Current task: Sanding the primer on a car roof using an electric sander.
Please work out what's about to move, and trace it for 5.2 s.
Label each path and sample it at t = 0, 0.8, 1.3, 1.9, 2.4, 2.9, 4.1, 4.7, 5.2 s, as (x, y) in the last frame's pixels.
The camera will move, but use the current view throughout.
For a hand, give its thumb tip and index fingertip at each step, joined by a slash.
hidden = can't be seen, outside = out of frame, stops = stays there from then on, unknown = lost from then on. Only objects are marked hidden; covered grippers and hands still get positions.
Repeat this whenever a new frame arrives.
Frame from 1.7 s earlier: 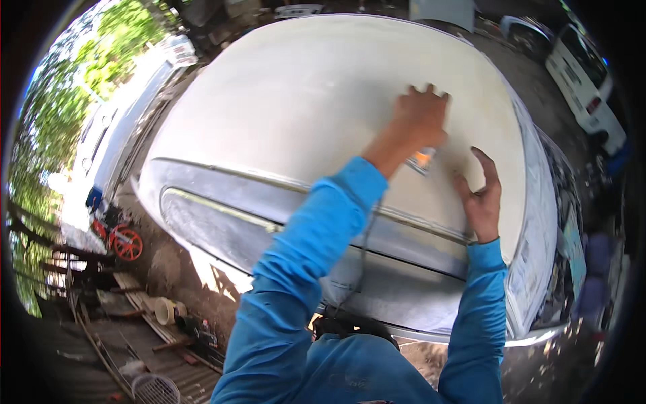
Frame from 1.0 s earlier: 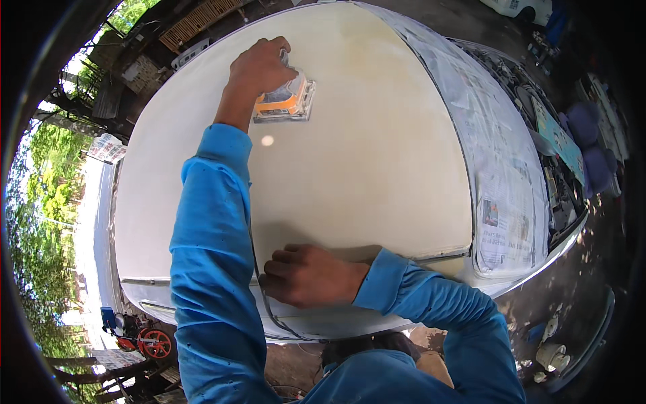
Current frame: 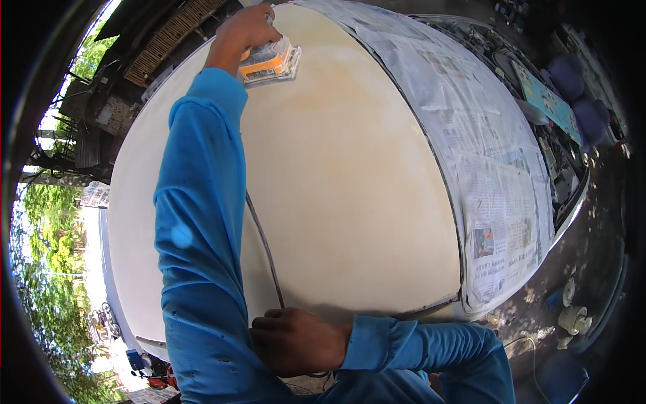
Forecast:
orange and grey corded electric sander: (268, 58) (310, 57) (273, 61) (283, 68) (302, 63) (271, 78) (349, 54) (265, 63) (228, 88)
left hand: (274, 37)/(268, 16) (325, 40)/(322, 16) (280, 41)/(272, 20) (296, 45)/(291, 26) (313, 40)/(311, 21) (278, 49)/(275, 45) (369, 20)/(357, 16) (274, 26)/(266, 28) (230, 54)/(222, 58)
right hand: (263, 355)/(266, 348) (264, 354)/(264, 347) (258, 352)/(259, 345) (255, 356)/(258, 348) (258, 353)/(263, 347) (252, 354)/(255, 347) (269, 338)/(271, 334) (254, 347)/(258, 342) (249, 355)/(255, 349)

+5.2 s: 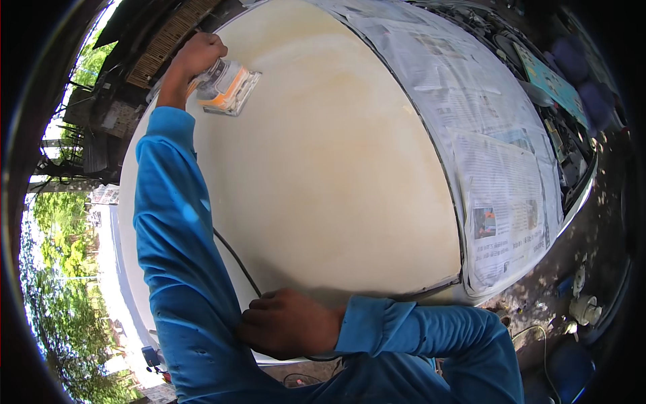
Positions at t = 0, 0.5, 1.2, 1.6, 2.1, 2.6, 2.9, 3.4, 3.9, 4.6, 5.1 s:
orange and grey corded electric sander: (224, 83) (296, 67) (348, 77) (305, 62) (284, 44) (363, 26) (375, 20) (388, 25) (383, 29) (389, 29) (360, 29)
left hand: (223, 51)/(216, 56) (311, 29)/(302, 26) (168, 207)/(159, 191) (175, 230)/(165, 219) (175, 235)/(165, 223) (178, 231)/(169, 218) (181, 231)/(171, 219) (174, 226)/(164, 216) (176, 230)/(167, 218) unknown
right hand: (250, 338)/(255, 332) (262, 340)/(265, 332) (320, 86)/(355, 36) (287, 71)/(300, 48) (266, 53)/(275, 33) (345, 27)/(356, 15) (357, 19)/(366, 8) (374, 22)/(388, 16) (367, 27)/(378, 16) (374, 26)/(384, 17) (344, 30)/(354, 13)

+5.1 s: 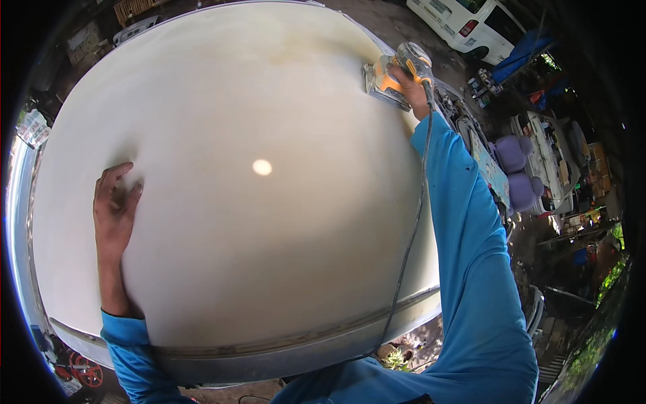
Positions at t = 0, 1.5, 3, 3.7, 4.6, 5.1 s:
orange and grey corded electric sander: (397, 76) (417, 101) (427, 129) (409, 110) (381, 98) (433, 140)
left hand: (132, 190)/(128, 169) (124, 181)/(121, 159) (120, 168)/(116, 148) (124, 167)/(121, 148) stops
right hand: (388, 70)/(398, 61) (412, 90)/(412, 89) (420, 125)/(424, 116) (402, 106)/(406, 97) (367, 97)/(378, 84) (428, 135)/(428, 129)

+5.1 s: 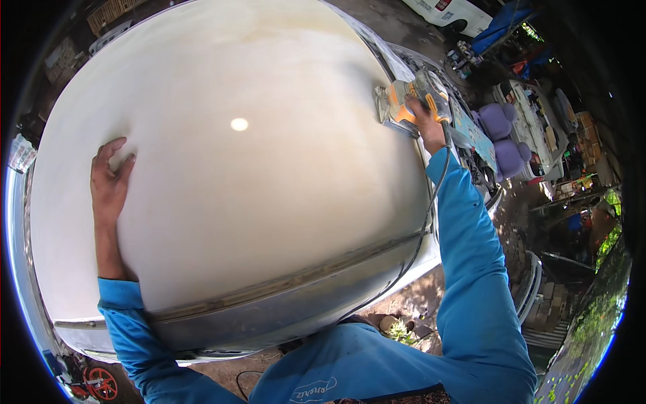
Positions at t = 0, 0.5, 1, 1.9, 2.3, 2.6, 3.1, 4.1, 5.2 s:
orange and grey corded electric sander: (412, 103) (366, 81) (416, 110) (414, 113) (392, 103) (328, 91) (375, 102) (408, 126) (431, 188)
left hand: (127, 158)/(123, 141) (125, 156)/(121, 139) (126, 156)/(122, 139) (126, 159)/(121, 141) (127, 154)/(122, 136) (124, 147)/(116, 127) (401, 105)/(393, 61) (415, 119)/(427, 102) (432, 182)/(447, 168)
right hand: (406, 98)/(406, 94) (354, 82)/(363, 72) (410, 107)/(412, 99) (408, 111)/(411, 100) (382, 102)/(390, 90) (311, 97)/(346, 73) (362, 116)/(384, 97) (437, 232)/(442, 226) (437, 231)/(441, 227)

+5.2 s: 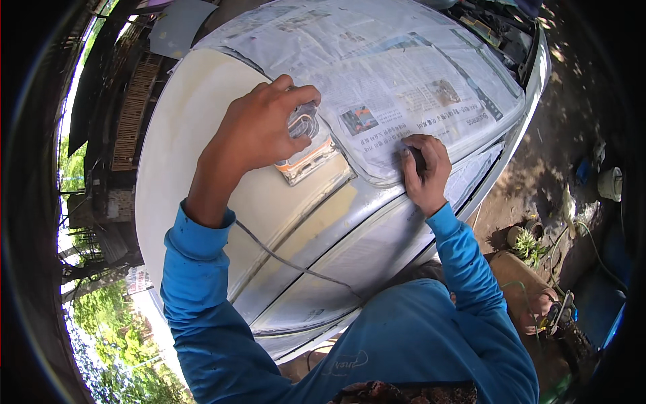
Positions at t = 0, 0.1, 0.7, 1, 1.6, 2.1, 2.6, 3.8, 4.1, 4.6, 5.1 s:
orange and grey corded electric sander: (303, 143) (309, 145) (307, 149) (302, 151) (284, 154) (298, 151) (309, 173) (299, 153) (307, 162) (309, 153) (314, 156)
left hand: (298, 137)/(309, 103) (303, 140)/(316, 103) (298, 146)/(311, 108) (293, 152)/(297, 112) (276, 122)/(272, 117) (292, 112)/(287, 109) (301, 134)/(294, 133) (293, 111)/(283, 113) (300, 119)/(289, 118) (301, 108)/(284, 102) (311, 112)/(298, 100)
right hand: (408, 152)/(409, 143) (408, 152)/(410, 143) (409, 153)/(410, 143) (407, 153)/(409, 143) (407, 153)/(409, 141) (306, 212)/(306, 165) (305, 242)/(303, 203) (302, 214)/(301, 174) (303, 230)/(305, 191) (293, 191)/(322, 107) (294, 171)/(293, 86)

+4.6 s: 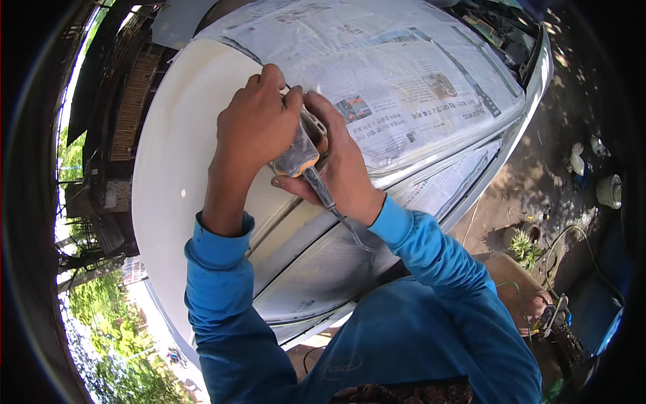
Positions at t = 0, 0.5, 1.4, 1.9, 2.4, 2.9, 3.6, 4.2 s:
orange and grey corded electric sander: (298, 139) (303, 143) (237, 220) (318, 148) (241, 219) (218, 245) (281, 166) (272, 178)
left hand: (292, 94)/(276, 89) (301, 98)/(289, 87) (225, 193)/(218, 182) (311, 111)/(307, 101) (218, 191)/(211, 178) (197, 221)/(194, 213) (264, 126)/(259, 114) (252, 138)/(250, 125)
right hand: (281, 177)/(311, 93) (283, 157)/(284, 73) (236, 225)/(207, 168) (299, 155)/(302, 102) (232, 219)/(207, 168) (220, 247)/(186, 201) (261, 182)/(253, 100) (254, 193)/(243, 112)

